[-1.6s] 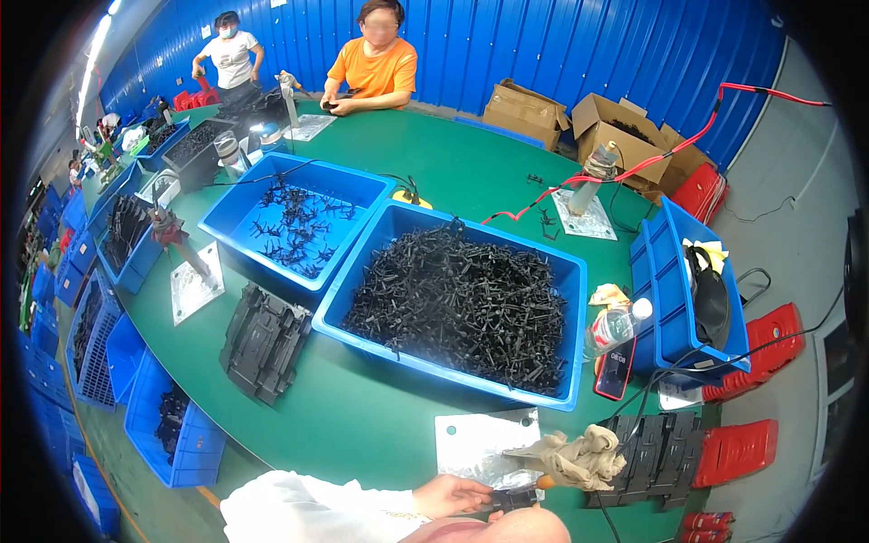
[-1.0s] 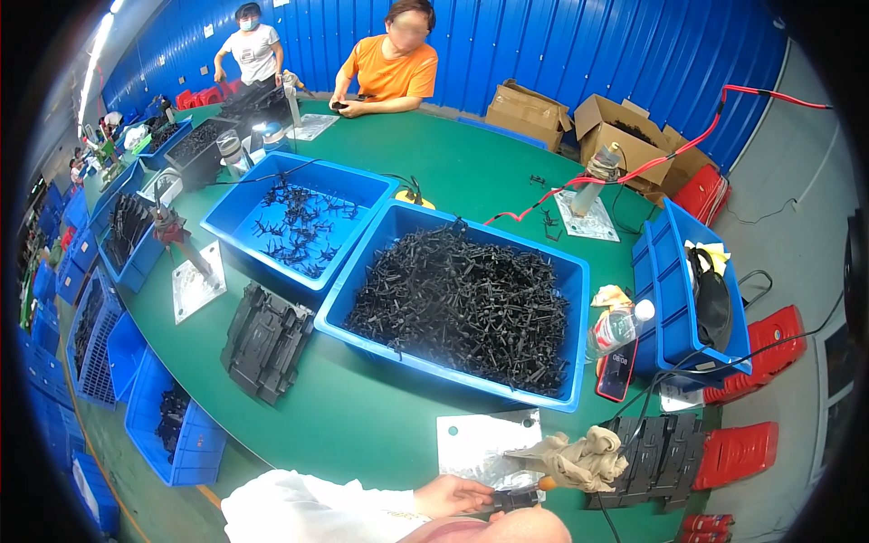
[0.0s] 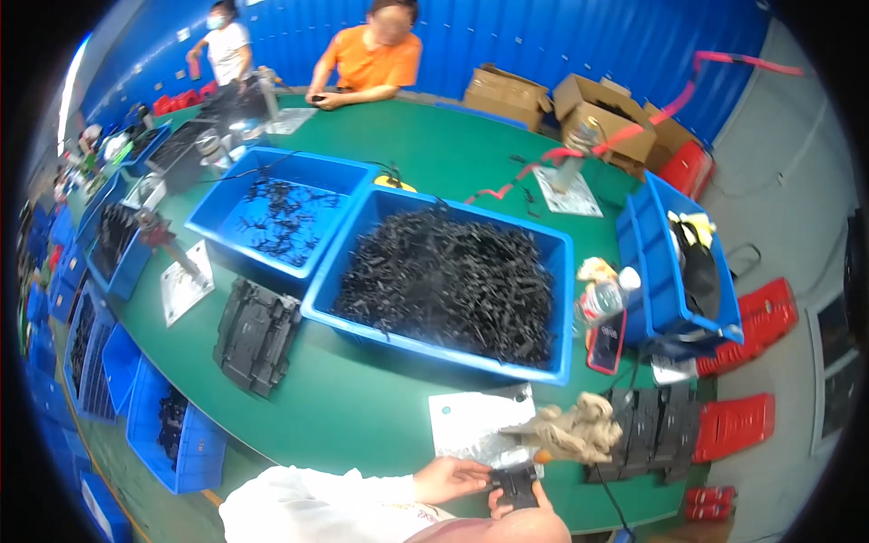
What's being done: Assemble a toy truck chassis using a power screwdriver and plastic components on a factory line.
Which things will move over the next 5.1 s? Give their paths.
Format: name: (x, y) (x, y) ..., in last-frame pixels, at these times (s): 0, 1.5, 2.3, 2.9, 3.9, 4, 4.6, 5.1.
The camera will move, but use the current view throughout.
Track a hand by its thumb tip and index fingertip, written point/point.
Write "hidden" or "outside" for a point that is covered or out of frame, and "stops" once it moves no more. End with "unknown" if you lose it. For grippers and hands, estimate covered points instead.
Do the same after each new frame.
black toy truck chassis: (516, 489) (511, 490) (515, 505) (507, 506) (503, 519) stops
left hand: (481, 481)/(487, 468) (467, 469)/(484, 446) (487, 473)/(492, 453) (485, 468)/(490, 449) (484, 478)/(490, 459) stops

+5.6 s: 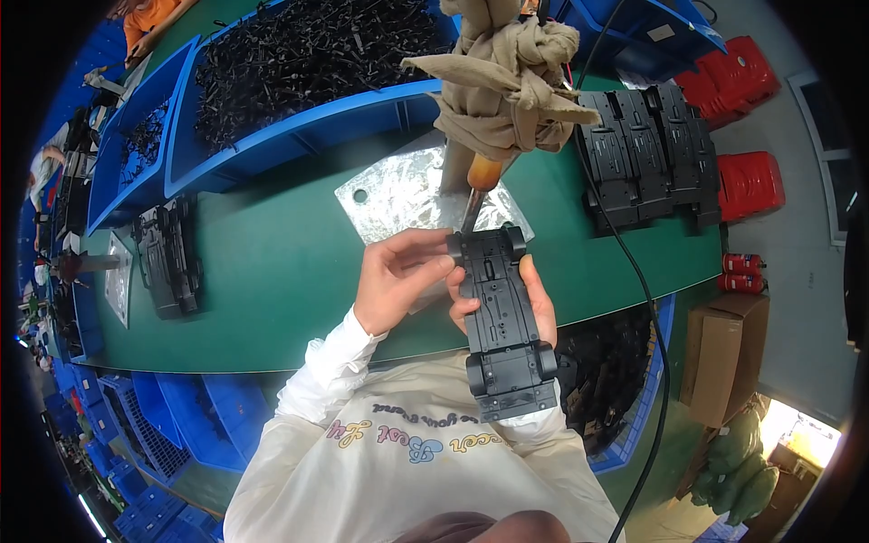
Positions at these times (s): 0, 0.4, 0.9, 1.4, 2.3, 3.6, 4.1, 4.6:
black toy truck chassis: (503, 320) (502, 321) (502, 321) (502, 321) (502, 321) (488, 296) stops

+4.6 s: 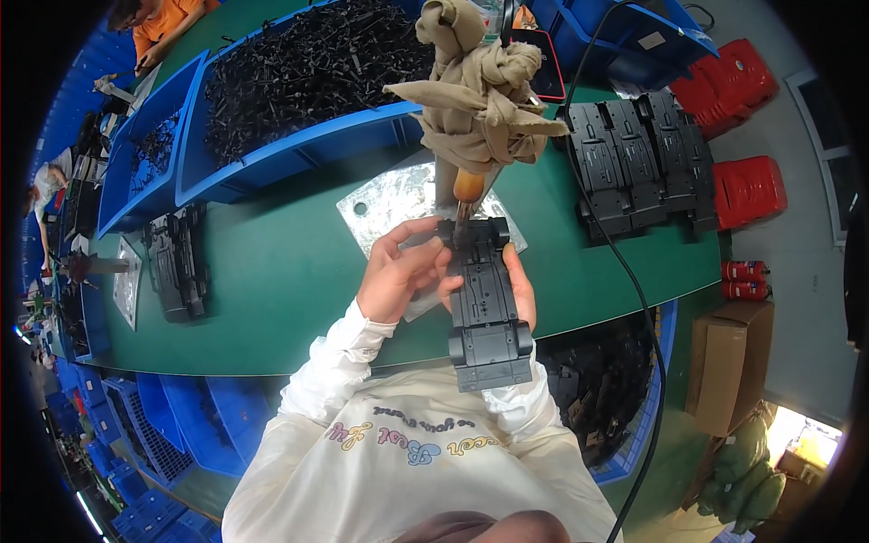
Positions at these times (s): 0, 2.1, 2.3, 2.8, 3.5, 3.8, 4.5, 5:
black toy truck chassis: (483, 301) (484, 302) (485, 301) (484, 301) (485, 302) (477, 303) (464, 310) (459, 310)
left hand: (436, 241)/(437, 224) (435, 241)/(437, 223) (435, 242)/(437, 224) (436, 242)/(437, 225) (436, 241)/(438, 223) (431, 242)/(432, 226) (419, 253)/(424, 235) (418, 251)/(418, 232)

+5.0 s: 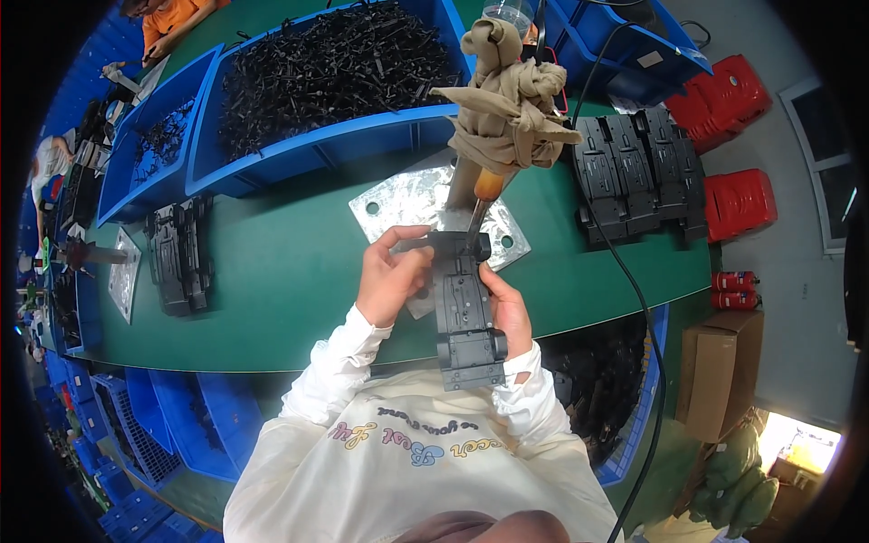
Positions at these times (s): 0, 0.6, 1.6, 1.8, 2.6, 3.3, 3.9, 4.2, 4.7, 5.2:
left hand: (427, 250)/(427, 233) (418, 243)/(420, 226) stops

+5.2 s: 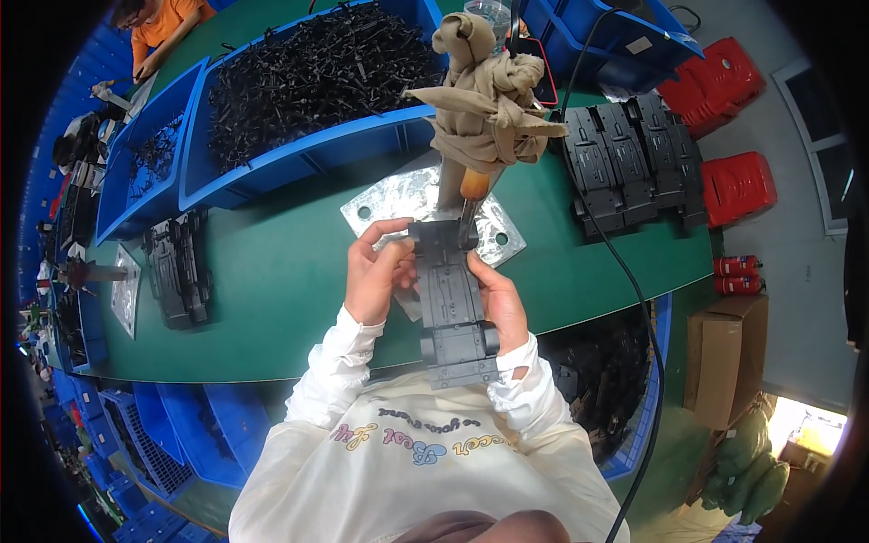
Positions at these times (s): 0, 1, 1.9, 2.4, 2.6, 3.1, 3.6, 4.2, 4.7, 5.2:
black toy truck chassis: (452, 300) (449, 302) (451, 303) (451, 303) (452, 307) (452, 316) (445, 359) (468, 432) (464, 426) (417, 351)

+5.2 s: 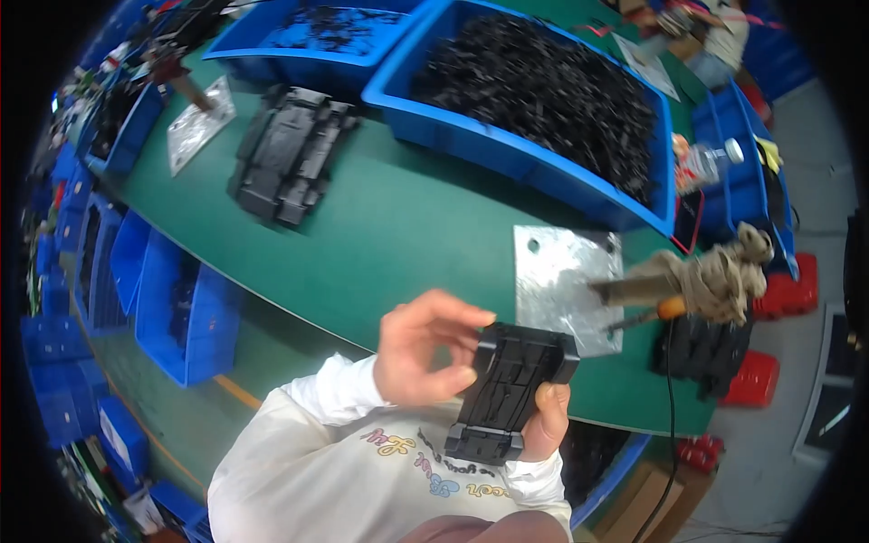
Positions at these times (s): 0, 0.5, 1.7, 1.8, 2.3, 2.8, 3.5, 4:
black toy truck chassis: (508, 390) (407, 307) (268, 121) (262, 120) (300, 123) (273, 139) stops
black toy truck chassis: (726, 353) (726, 353) (726, 353) (726, 353) (726, 353) (726, 353) (733, 321) (769, 336)
left hand: (469, 375)/(481, 316) (365, 280)/(363, 223) (303, 106)/(297, 82) (301, 110)/(295, 86) (406, 187)/(421, 171) (433, 273)/(454, 271) (431, 307)/(453, 306) (551, 190)/(568, 178)
right hand: (535, 378)/(526, 379) (500, 352)/(512, 307) unknown

